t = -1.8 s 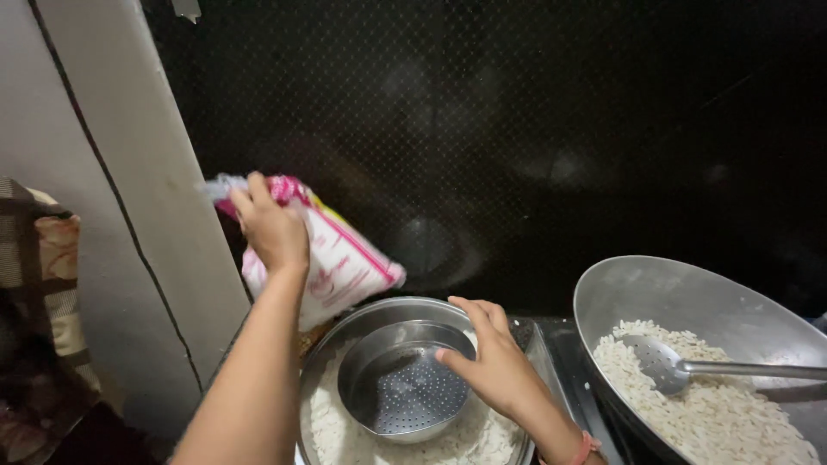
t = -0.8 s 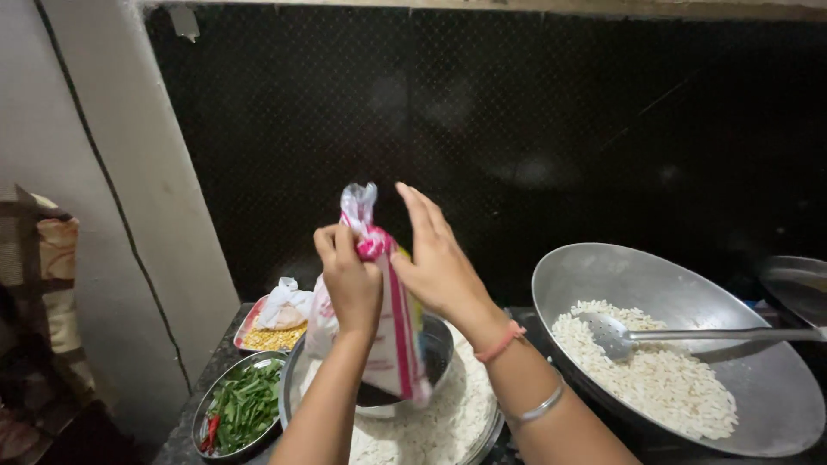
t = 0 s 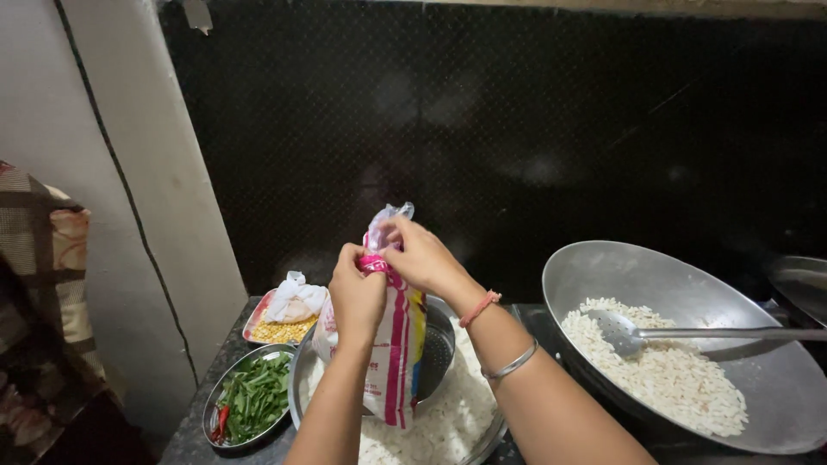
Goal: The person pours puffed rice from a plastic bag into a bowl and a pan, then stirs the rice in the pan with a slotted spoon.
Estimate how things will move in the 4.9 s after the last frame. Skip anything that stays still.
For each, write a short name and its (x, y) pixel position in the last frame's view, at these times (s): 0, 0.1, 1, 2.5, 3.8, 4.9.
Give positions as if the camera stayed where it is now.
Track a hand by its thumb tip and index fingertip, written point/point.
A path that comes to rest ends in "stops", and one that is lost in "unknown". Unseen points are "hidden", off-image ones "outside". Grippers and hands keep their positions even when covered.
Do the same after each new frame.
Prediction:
pink and white plastic bag of puffed rice: (379, 328) (378, 329) (381, 330) (387, 328) (526, 253) (526, 265)
left hand: (375, 264)/(369, 260) (375, 264)/(367, 258) (371, 256)/(357, 218) (400, 274)/(384, 220) (535, 139)/(508, 84) (545, 132)/(538, 117)
right hand: (387, 250)/(382, 225) (386, 258)/(382, 235) (382, 266)/(369, 264) (387, 280)/(380, 280) (575, 194)/(545, 178) (713, 201)/(706, 202)

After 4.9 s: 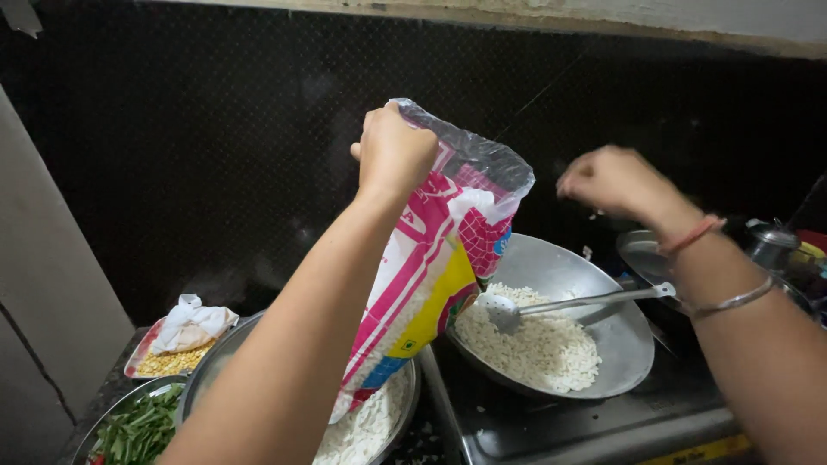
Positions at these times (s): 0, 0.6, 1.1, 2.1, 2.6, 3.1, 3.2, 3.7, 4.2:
pink and white plastic bag of puffed rice: (420, 258) (409, 270) (393, 245) (361, 239) (366, 203) (357, 200) (354, 199) (333, 222) (293, 264)
left hand: (419, 134)/(413, 121) (424, 148)/(400, 103) (371, 119)/(364, 101) (315, 101)/(320, 87) (345, 26)/(338, 11) (337, 29)/outside (331, 37)/(315, 7) (307, 97)/(240, 64) (275, 179)/(217, 149)
right hand: (566, 187)/(564, 188) (414, 191)/(403, 210) (388, 195)/(377, 182) (523, 270)/(505, 260) (430, 147)/(389, 176) (418, 158)/(372, 187) (419, 157)/(379, 191) (493, 180)/(477, 203) (523, 279)/(520, 276)

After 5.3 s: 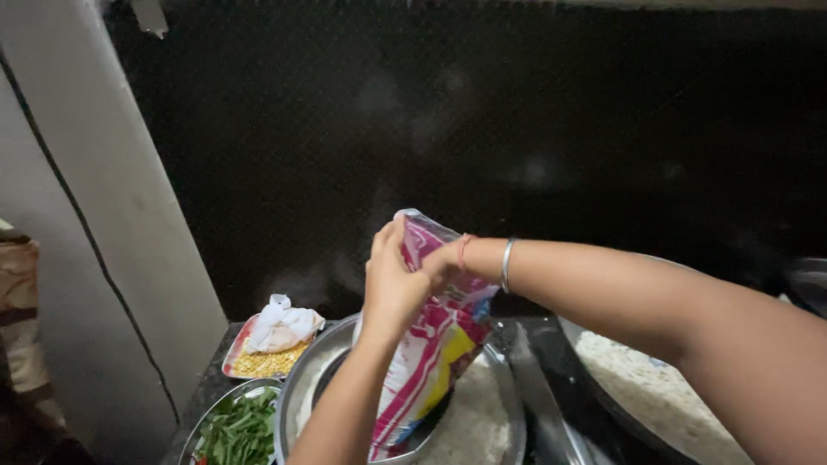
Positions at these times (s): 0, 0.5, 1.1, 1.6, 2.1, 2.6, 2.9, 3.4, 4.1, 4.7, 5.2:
pink and white plastic bag of puffed rice: (424, 338) (418, 324) (422, 323) (421, 324) (414, 321) (390, 327) (384, 329) (386, 328) (411, 338) (337, 255) (327, 273)
left hand: (435, 273)/(399, 210) (431, 276)/(398, 218) (430, 281)/(389, 231) (428, 288)/(406, 236) (420, 287)/(408, 272) (418, 295)/(401, 256) (424, 311)/(397, 259) (418, 301)/(393, 252) (404, 294)/(374, 253) (335, 182)/(298, 143) (353, 183)/(295, 171)
right hand: (421, 293)/(419, 298) (443, 320)/(437, 315) (479, 273)/(474, 270) (669, 347)/(661, 333) (689, 336)/(668, 313) (444, 285)/(430, 281) (443, 325)/(438, 328) (414, 317)/(414, 326) (544, 283)/(531, 269) (711, 343)/(701, 338) (687, 303)/(727, 324)

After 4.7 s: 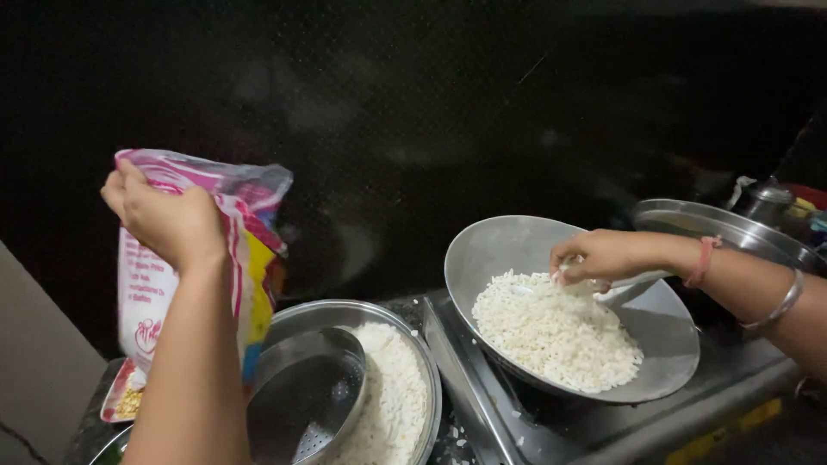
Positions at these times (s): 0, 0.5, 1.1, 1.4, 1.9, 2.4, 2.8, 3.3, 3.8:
pink and white plastic bag of puffed rice: (196, 274) (202, 295) (226, 300) (229, 295) (233, 287) stops
metal slotted spoon: (620, 282) (620, 282) (620, 282) (620, 282) (565, 276) (556, 199) (547, 248) (526, 227) (535, 251)
left hand: (184, 195)/(125, 157) (218, 194)/(142, 190) (233, 221)/(183, 209) (245, 218)/(206, 203) (352, 219)/(312, 191) (435, 246)/(387, 221) (437, 251)/(389, 226) (449, 252)/(405, 228) (511, 252)/(475, 225)
right hand: (563, 283)/(557, 281) (541, 254)/(573, 265) (561, 257)/(550, 260) (561, 252)/(557, 250) (593, 292)/(565, 272) (583, 202)/(567, 193) (571, 246)/(555, 243) (562, 225)/(554, 230) (576, 252)/(545, 246)

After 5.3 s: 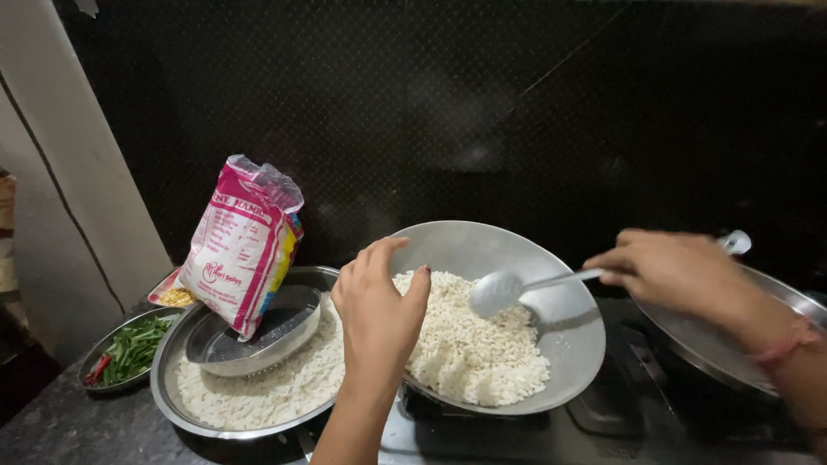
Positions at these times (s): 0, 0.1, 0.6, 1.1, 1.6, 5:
metal slotted spoon: (594, 273) (613, 250) (539, 309) (552, 281) (551, 303) (559, 290)
left hand: (425, 271)/(402, 242) (426, 271)/(402, 242) (422, 273)/(399, 243) (431, 272)/(405, 244) (487, 278)/(454, 239) (678, 372)/(613, 386)
right hand: (602, 283)/(596, 274) (625, 266)/(610, 249) (552, 310)/(543, 303) (580, 277)/(579, 279) (571, 309)/(552, 289) unknown

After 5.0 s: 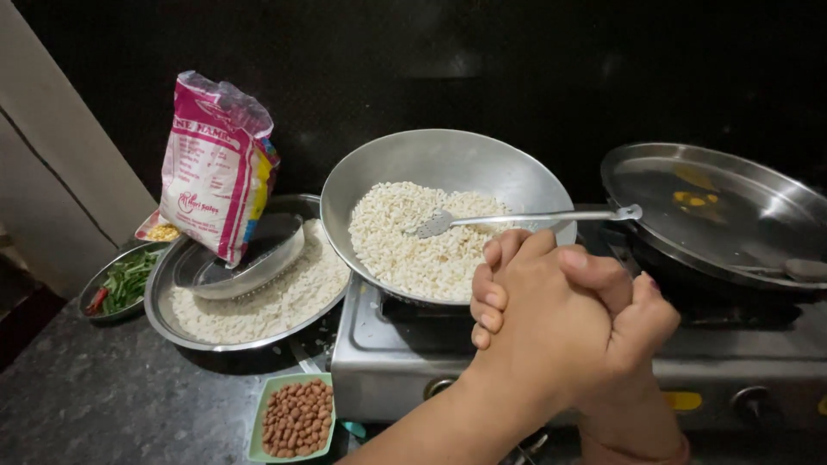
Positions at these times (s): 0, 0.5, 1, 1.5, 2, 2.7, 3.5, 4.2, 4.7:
metal slotted spoon: (527, 217) (527, 217) (527, 217) (527, 217) (527, 217) (573, 165) (540, 190) (561, 214) (527, 169)
left hand: (655, 298)/(587, 318) (646, 300)/(579, 327) (644, 301)/(584, 326) (616, 229)/(590, 239) (407, 127)/(404, 125) (383, 140)/(382, 148) (379, 133)/(385, 147) (389, 139)/(385, 144) (380, 159)/(365, 152)

